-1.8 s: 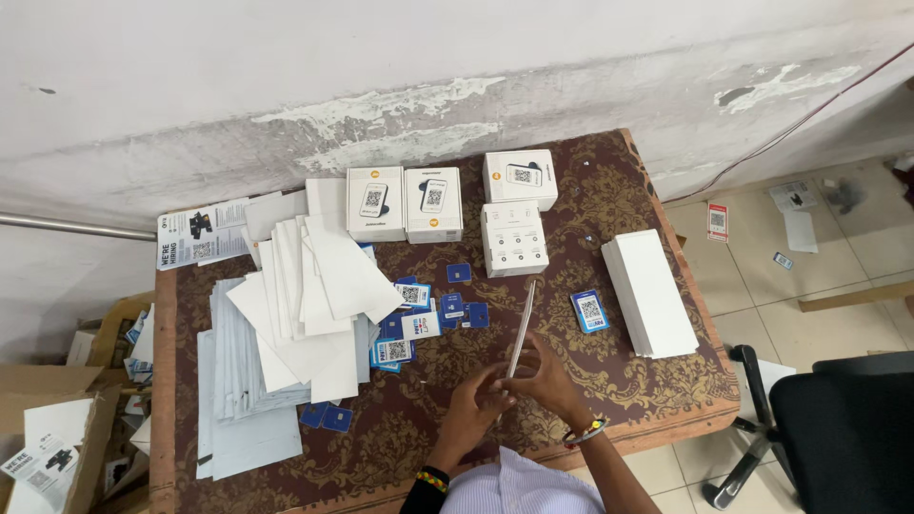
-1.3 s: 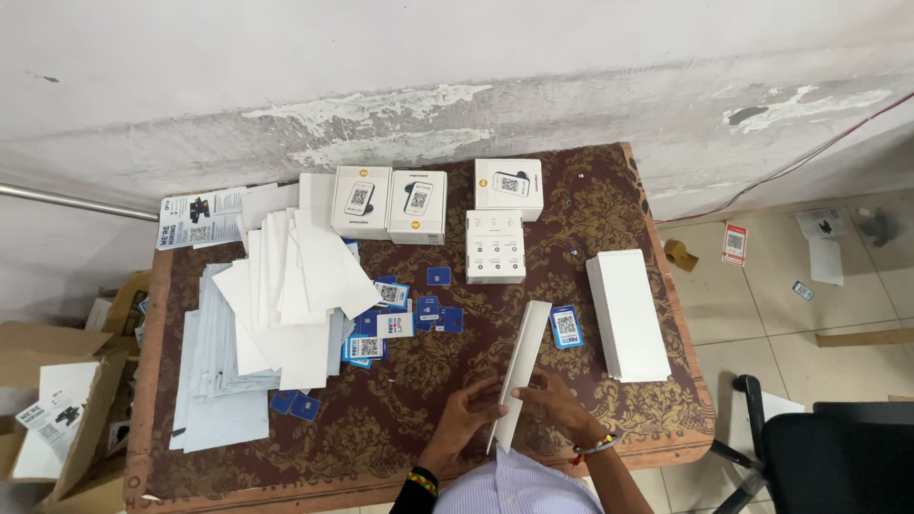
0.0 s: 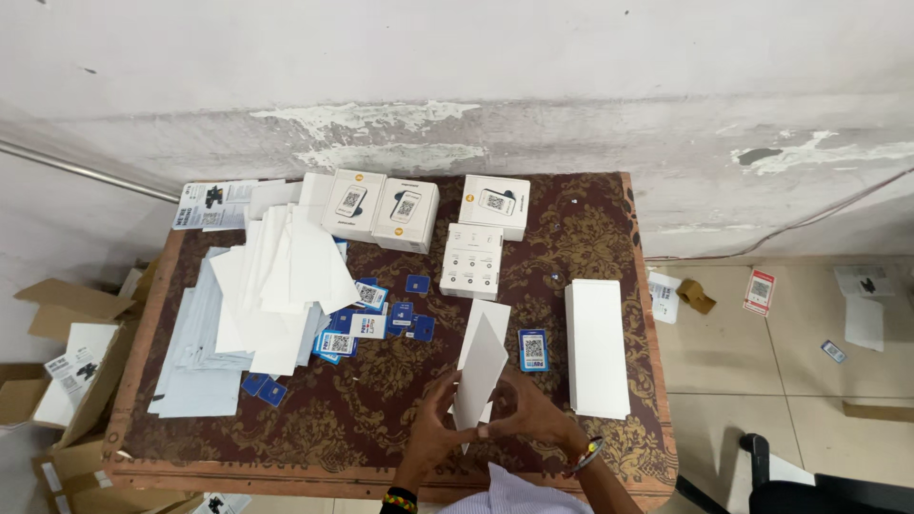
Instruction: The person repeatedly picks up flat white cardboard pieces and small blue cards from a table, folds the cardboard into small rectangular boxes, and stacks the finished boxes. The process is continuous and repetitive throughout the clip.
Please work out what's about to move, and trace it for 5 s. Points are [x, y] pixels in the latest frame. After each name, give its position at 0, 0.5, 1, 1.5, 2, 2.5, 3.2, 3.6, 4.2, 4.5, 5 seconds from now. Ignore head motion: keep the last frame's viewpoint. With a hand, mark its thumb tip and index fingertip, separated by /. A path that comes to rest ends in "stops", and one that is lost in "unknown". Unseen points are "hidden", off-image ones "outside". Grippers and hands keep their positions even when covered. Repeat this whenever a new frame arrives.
white envelope bundle: [480, 371] [499, 386] [587, 338] [591, 346] [592, 340] stops
white envelope: [487, 321] [487, 321] [487, 321] [487, 321] [487, 321] [491, 349] [389, 389] [365, 369] [353, 364] [326, 359] [304, 364]
white envelope: hidden hidden hidden hidden hidden hidden hidden hidden [256, 263] [312, 303] [358, 363]
left hand: [486, 429]/[463, 370] [507, 419]/[498, 363] [579, 375]/[570, 338] [587, 381]/[580, 351] [585, 383]/[574, 353] [498, 397]/[455, 364] [418, 417]/[415, 416] [324, 342]/[303, 329] [297, 300]/[262, 280] [312, 342]/[307, 337] [349, 419]/[346, 407]
right hand: [477, 426]/[484, 368] [488, 414]/[502, 358] [611, 358]/[620, 332] [620, 369]/[631, 345] [623, 366]/[639, 339] [527, 408]/[531, 377] [439, 412]/[439, 394] [419, 394]/[423, 377] [414, 391]/[416, 386] [392, 385]/[393, 376] [364, 374]/[381, 368]

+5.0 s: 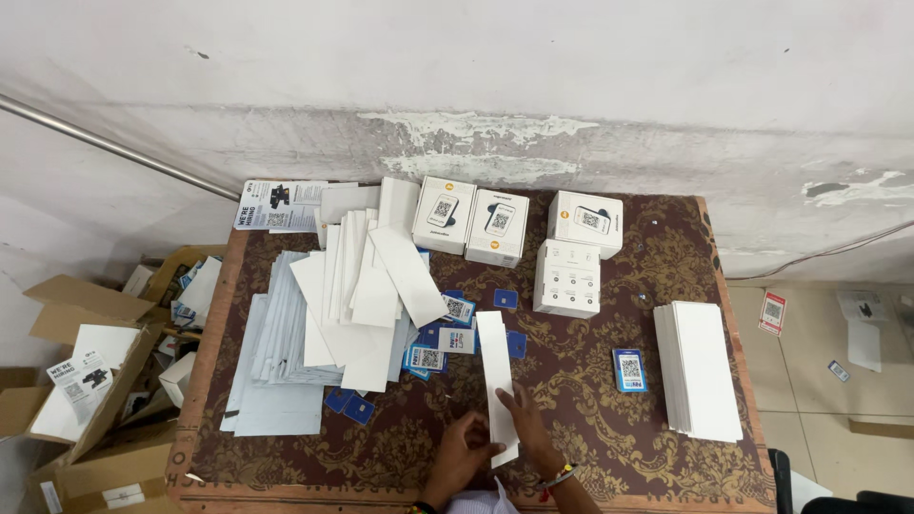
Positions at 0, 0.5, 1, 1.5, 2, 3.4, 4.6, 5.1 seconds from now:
white envelope: [497, 385] [530, 388] [550, 390] [741, 349] [750, 342] hidden hidden hidden
white envelope: [496, 383] [522, 387] [532, 390] [693, 353] [700, 346] [709, 354] stops
pair of white envelopes: [343, 336] [343, 336] [343, 336] [343, 336] [343, 336] [343, 336] [345, 328] [381, 399]
left hand: [503, 443]/[492, 430] [504, 426]/[513, 400] [534, 431]/[540, 419] [706, 400]/[702, 367] [725, 415]/[700, 368] [582, 436]/[563, 392] [344, 348]/[359, 362] [399, 427]/[402, 433]
right hand: [498, 394]/[503, 388] [510, 428]/[543, 373] [541, 427]/[568, 379] [697, 383]/[753, 371] [722, 371]/[775, 358] [573, 400]/[568, 384] [449, 414]/[455, 401] [434, 396]/[430, 402]

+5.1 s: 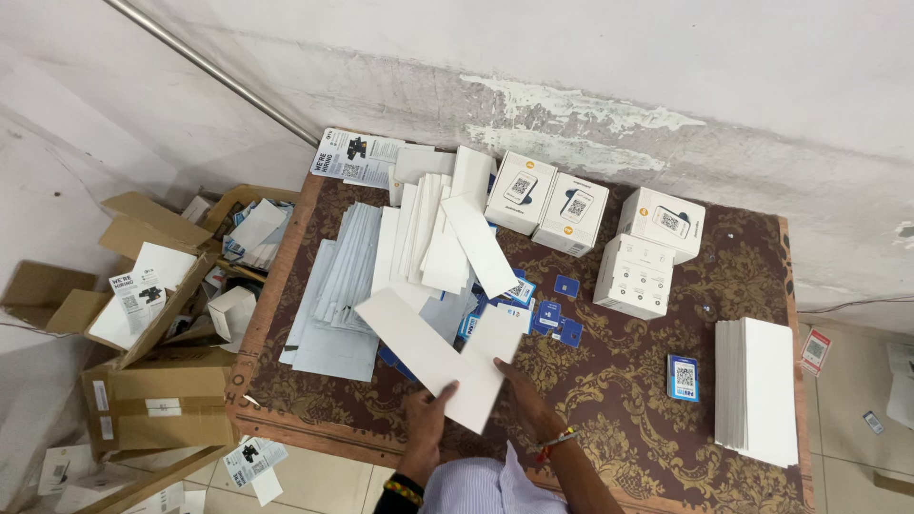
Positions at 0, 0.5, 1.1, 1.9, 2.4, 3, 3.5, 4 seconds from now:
pair of white envelopes: [436, 357] [512, 345] [586, 368] [667, 382] [790, 367] [774, 366] [774, 381] [774, 381]
left hand: [456, 386]/[456, 393] [511, 382]/[488, 341] [628, 409]/[589, 338] [719, 376]/[714, 355] [860, 426]/[829, 386] [835, 429]/[788, 388] [714, 404]/[700, 383] [523, 341]/[502, 325]
right hand: [496, 365]/[485, 370] [519, 375]/[515, 364] [603, 391]/[603, 373] [719, 447]/[726, 400] [830, 421]/[871, 404] [812, 414]/[861, 407] [700, 405]/[704, 377] [526, 347]/[533, 319]

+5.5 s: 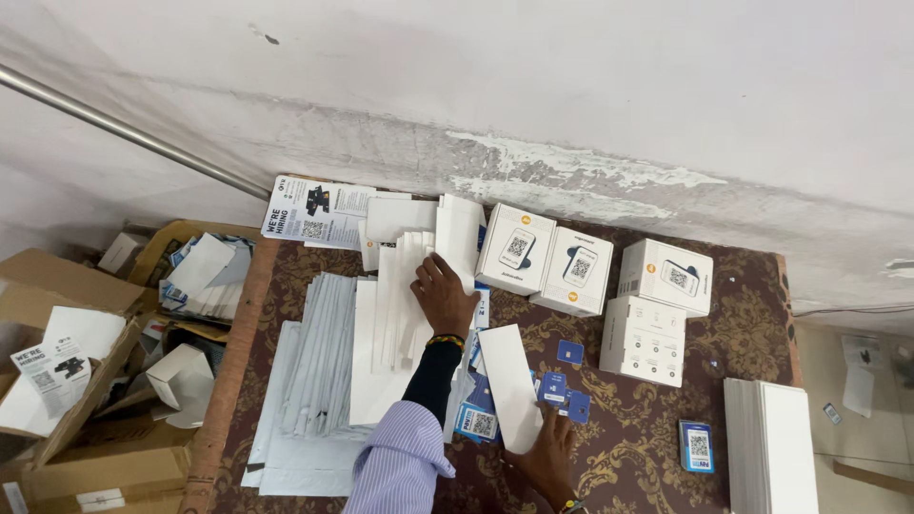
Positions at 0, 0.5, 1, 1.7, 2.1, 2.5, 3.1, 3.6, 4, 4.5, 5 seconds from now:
white envelope: [510, 387] [512, 384] [536, 435] [647, 492] outside [708, 492] [824, 459] [815, 458] [832, 469] hidden hidden
white envelope: [457, 243] [454, 301] [502, 446] [615, 470] [633, 512] [664, 464] [774, 438] [764, 438] [776, 445] [782, 451] [782, 451]
left hand: [472, 294]/[431, 256] [480, 328]/[425, 295] outside/[520, 458] outside/[676, 493] outside outside outside/[833, 486] outside/[812, 498] outside outside [523, 435]/[486, 421]
right hand: [503, 456]/[549, 402] [506, 456]/[550, 404] outside/[540, 470] outside/[682, 508] outside/[694, 507] outside outside outside outside outside outside/[569, 479]

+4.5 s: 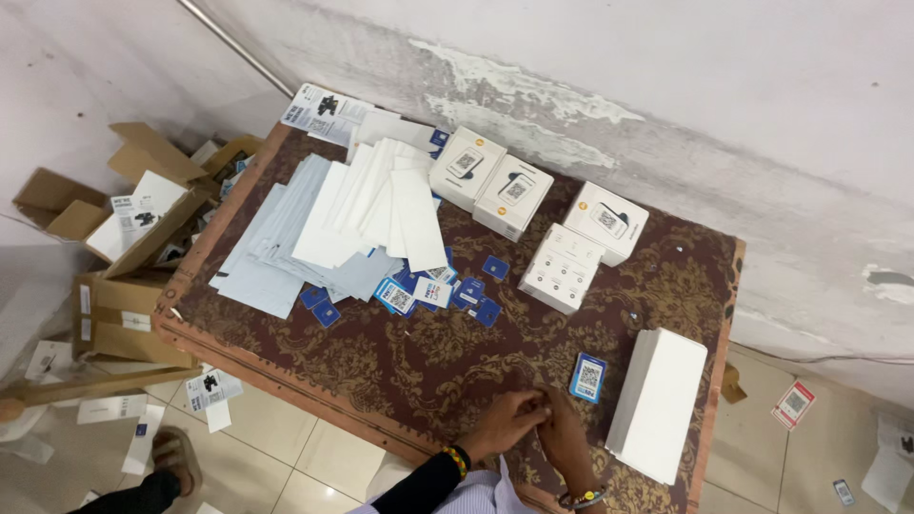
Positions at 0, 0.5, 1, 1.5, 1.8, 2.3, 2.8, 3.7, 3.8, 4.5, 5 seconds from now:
white envelope: hidden [391, 208] [384, 213] [397, 303] [433, 306] [471, 331] [654, 366] [673, 386] [666, 384] [673, 390] [672, 382]
left hand: [546, 413]/[544, 403] [406, 280]/[388, 271] [382, 247]/[382, 252] [360, 353]/[358, 352] [385, 326]/[395, 302] [457, 348]/[462, 342] [645, 378]/[647, 350] [640, 441]/[645, 398] [639, 454]/[643, 401] [609, 427]/[615, 380] [464, 360]/[463, 331]
right hand: [543, 411]/[539, 385] [423, 354]/[436, 327] [409, 338]/[422, 323] [375, 307]/[407, 295] [400, 329]/[454, 294] [451, 350]/[497, 322] [613, 401]/[674, 386] [663, 375]/[733, 371] [658, 359]/[731, 344] [638, 368]/[676, 360] [475, 350]/[485, 331]

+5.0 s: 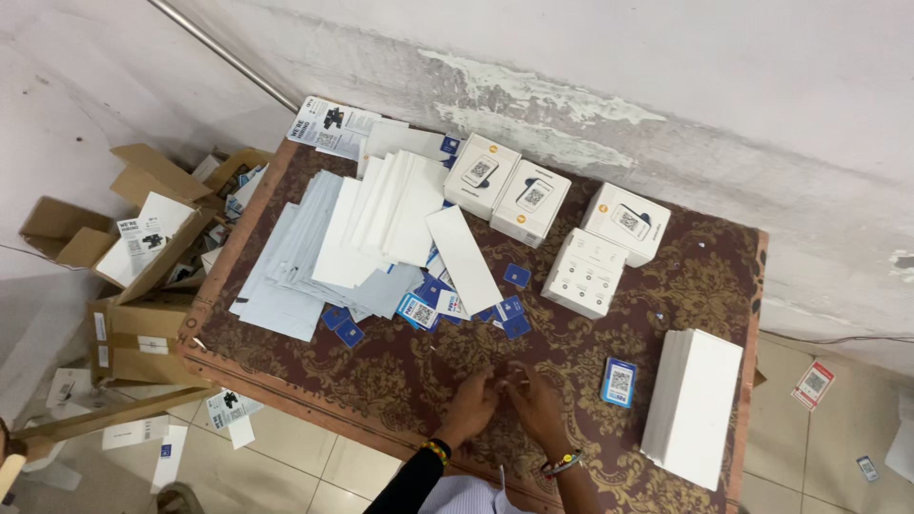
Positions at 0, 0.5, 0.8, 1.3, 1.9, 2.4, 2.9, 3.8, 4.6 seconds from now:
white envelope: [416, 211] [416, 211] [421, 210] [418, 243] [432, 316] hidden hidden [455, 362] [465, 358]
white envelope: [464, 260] [464, 260] [464, 260] [464, 260] [464, 260] [458, 250] [469, 263] [459, 363] [470, 369]
left hand: [496, 395]/[492, 364] [409, 262]/[388, 238] [401, 253]/[383, 228] [377, 270]/[369, 253] [392, 362]/[397, 349] [404, 334]/[405, 321] [396, 328]/[397, 319] [438, 390]/[449, 326] [461, 371]/[473, 347]
right hand: [507, 385]/[515, 363] [432, 277]/[440, 263] [425, 261]/[434, 253] [408, 283]/[414, 281] [398, 339]/[438, 313] [440, 289]/[477, 252] [450, 295]/[493, 265] [436, 383]/[461, 336] [438, 419]/[468, 375]

